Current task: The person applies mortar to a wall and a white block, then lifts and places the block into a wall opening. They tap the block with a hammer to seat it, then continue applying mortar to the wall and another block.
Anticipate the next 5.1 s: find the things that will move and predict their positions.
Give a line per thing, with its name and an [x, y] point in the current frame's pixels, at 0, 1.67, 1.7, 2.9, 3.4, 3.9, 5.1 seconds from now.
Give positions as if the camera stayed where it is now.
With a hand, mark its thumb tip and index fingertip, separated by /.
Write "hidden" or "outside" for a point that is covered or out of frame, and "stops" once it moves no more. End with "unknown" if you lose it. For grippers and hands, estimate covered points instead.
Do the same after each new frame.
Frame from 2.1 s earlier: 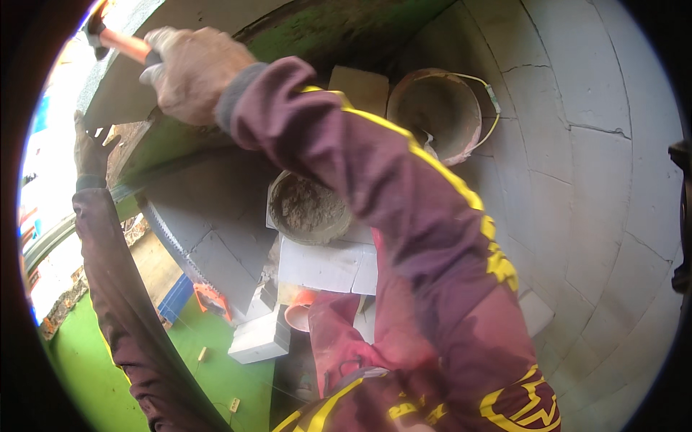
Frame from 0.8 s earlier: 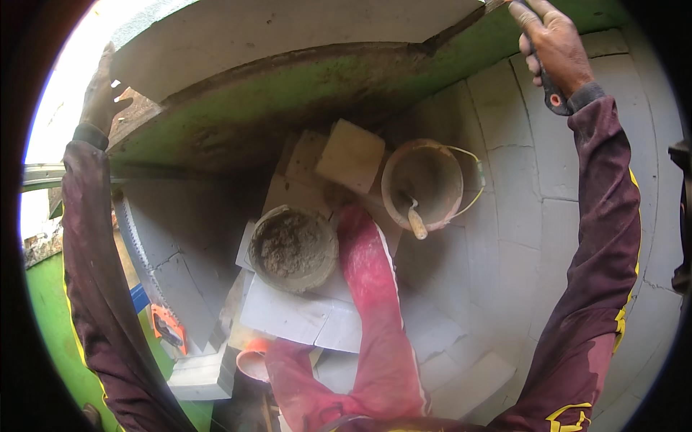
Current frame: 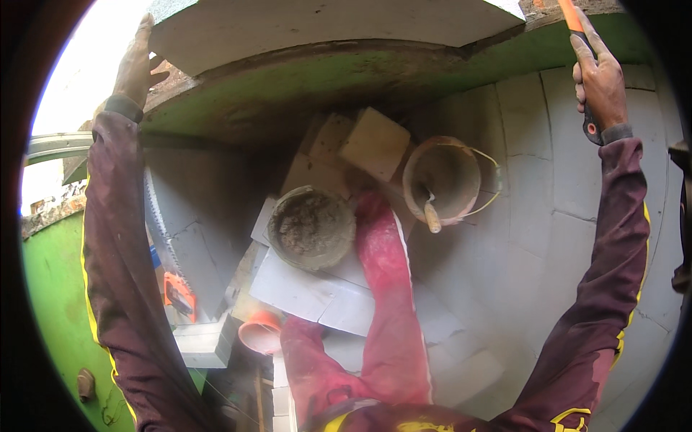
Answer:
claw hammer with orange and black handle: [576, 30] [502, 3] [501, 2] [303, 300] stops
mason's trowel with wooden handle: [428, 202] [428, 202] [428, 202] [428, 202] [435, 203] [453, 216] [449, 268]
left hand: [150, 17]/[154, 28] [173, 8]/[165, 21] [170, 10]/[162, 27] [318, 358]/[312, 352] [327, 351]/[323, 345] [320, 355]/[318, 348] [276, 340]/[270, 335]
right hand: [560, 45]/[556, 26] [537, 57]/[531, 32] [536, 59]/[531, 32] [335, 291]/[337, 286] [428, 219]/[437, 214] [450, 239]/[451, 232] [456, 282]/[447, 276]

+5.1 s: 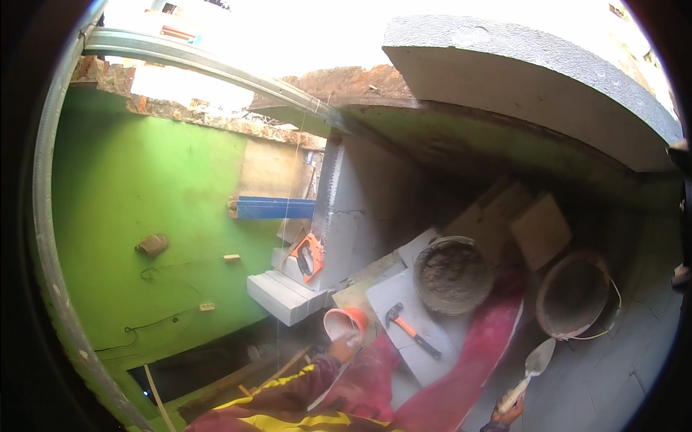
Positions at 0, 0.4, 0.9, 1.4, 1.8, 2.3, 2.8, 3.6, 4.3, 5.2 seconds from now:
mason's trowel with wooden handle: [529, 375] [516, 322] [454, 271] [486, 295] [499, 300] [452, 237] [450, 247] [430, 290] [456, 296] [495, 266]
left hand: [358, 339]/[356, 333] [372, 332]/[373, 323] [423, 309]/[421, 302] [425, 268]/[421, 261] [433, 284]/[432, 283] [477, 321]/[473, 305] [474, 320]/[468, 301] [424, 289]/[426, 285] [413, 287]/[424, 286] [421, 295]/[428, 296]
right hand: [525, 390]/[523, 381] [511, 353]/[518, 342] [461, 292]/[470, 281] [500, 324]/[503, 308] [507, 328]/[513, 316] [480, 254]/[482, 246] [476, 250]/[472, 240] [450, 298]/[455, 293] [459, 317]/[464, 316] [501, 290]/[505, 279]

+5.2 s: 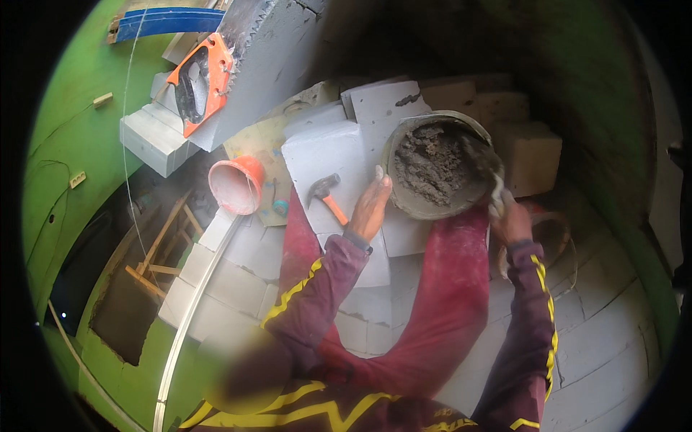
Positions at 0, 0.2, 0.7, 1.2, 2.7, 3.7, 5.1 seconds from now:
mason's trowel with wooden handle: [495, 181] [446, 191] [461, 205] [483, 152] [485, 191] [450, 200] [443, 201]
left hand: [383, 178]/[379, 173] [379, 175]/[377, 172] [371, 173]/[373, 169] [381, 175]/[382, 173] [378, 169]/[375, 174] [318, 124]/[302, 94] [245, 2]/[228, 3]
right hand: [485, 211]/[491, 197] [449, 216]/[450, 203] [454, 233]/[462, 220] [482, 186]/[489, 185] [472, 221]/[481, 206] [440, 223]/[444, 223] [445, 224]/[443, 223]

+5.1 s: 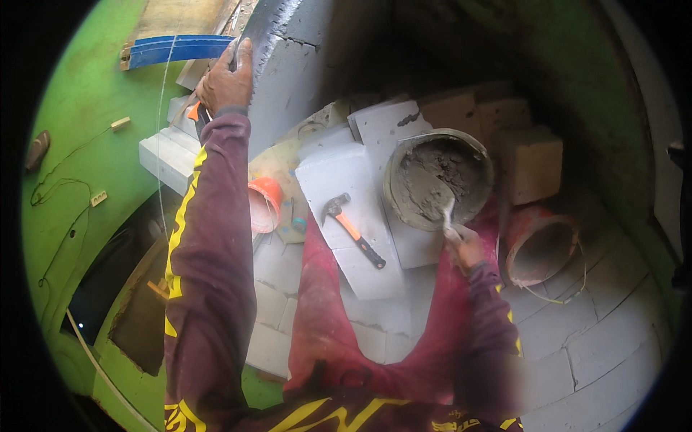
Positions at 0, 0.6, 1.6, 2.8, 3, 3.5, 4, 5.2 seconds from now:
mason's trowel with wooden handle: [448, 213] [450, 215] [455, 219] [452, 212] [469, 211] [452, 212] [434, 211] hidden
left hand: [249, 42]/[233, 42] [247, 42]/[231, 42] [252, 41]/[235, 41] [249, 42]/[233, 41] [249, 42]/[232, 39] [237, 62]/[224, 64] [231, 50]/[224, 65] [243, 55]/[238, 73]
right hand: [449, 235]/[449, 234] [443, 239]/[448, 233] [461, 245]/[467, 233] [449, 239]/[455, 229] [475, 233]/[477, 226] [452, 237]/[456, 228] [441, 237]/[439, 237] unknown

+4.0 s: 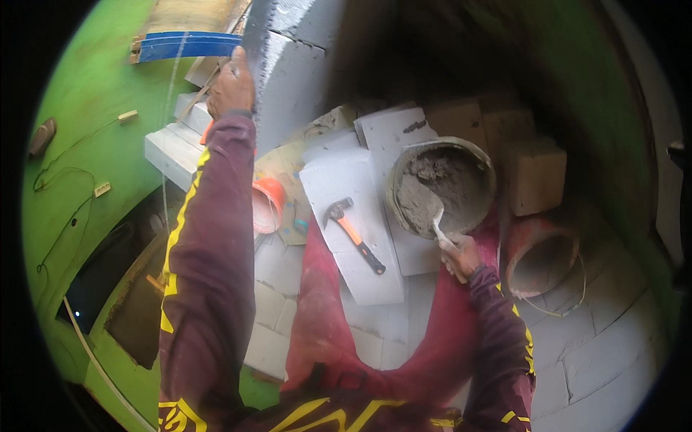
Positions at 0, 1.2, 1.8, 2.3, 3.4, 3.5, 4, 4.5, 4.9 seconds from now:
mason's trowel with wooden handle: [436, 220] hidden [458, 206] [457, 222] hidden hidden outside outside outside
left hand: [241, 50]/[234, 65] [253, 56]/[247, 73] [246, 51]/[242, 71] [246, 55]/[240, 72] [254, 60]/[253, 72] [254, 59]/[253, 71] [255, 58]/[253, 69] [255, 55]/[251, 73] [255, 57]/[253, 68]
right hand: [441, 246]/[439, 246] [606, 29]/[612, 13] [453, 236]/[460, 226] [461, 254]/[463, 241] unknown

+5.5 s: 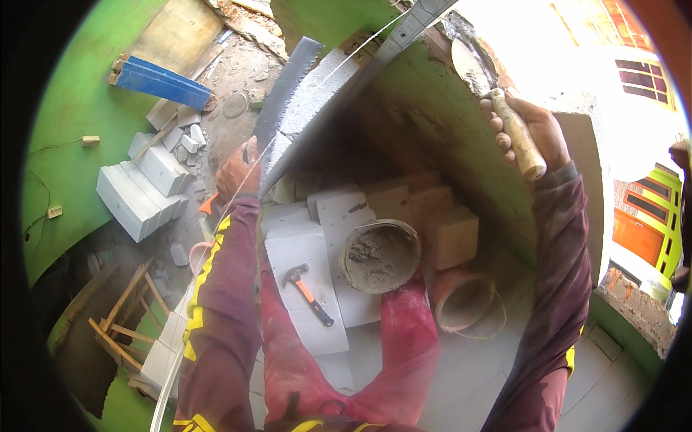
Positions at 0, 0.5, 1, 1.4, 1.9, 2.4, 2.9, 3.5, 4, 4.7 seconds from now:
mason's trowel with wooden handle: [494, 98] [496, 99] [498, 103] [495, 109] [496, 191] [417, 274] [377, 278] [396, 269] [503, 102] [478, 121]
left hand: [254, 142]/[246, 147] [254, 142]/[246, 147] [254, 142]/[246, 148] [255, 142]/[246, 147] [291, 136]/[281, 141] [253, 136]/[238, 144] [252, 135]/[234, 142] [250, 137]/[236, 147] [251, 142]/[242, 149] [250, 143]/[241, 149]
right hand: [513, 95]/[488, 104] [507, 98]/[484, 106] [512, 100]/[489, 105] [511, 110]/[487, 115] [502, 221]/[487, 213] [408, 299]/[417, 294] [376, 299]/[379, 296] [404, 288]/[406, 286] [500, 128]/[513, 121] [475, 131]/[461, 136]

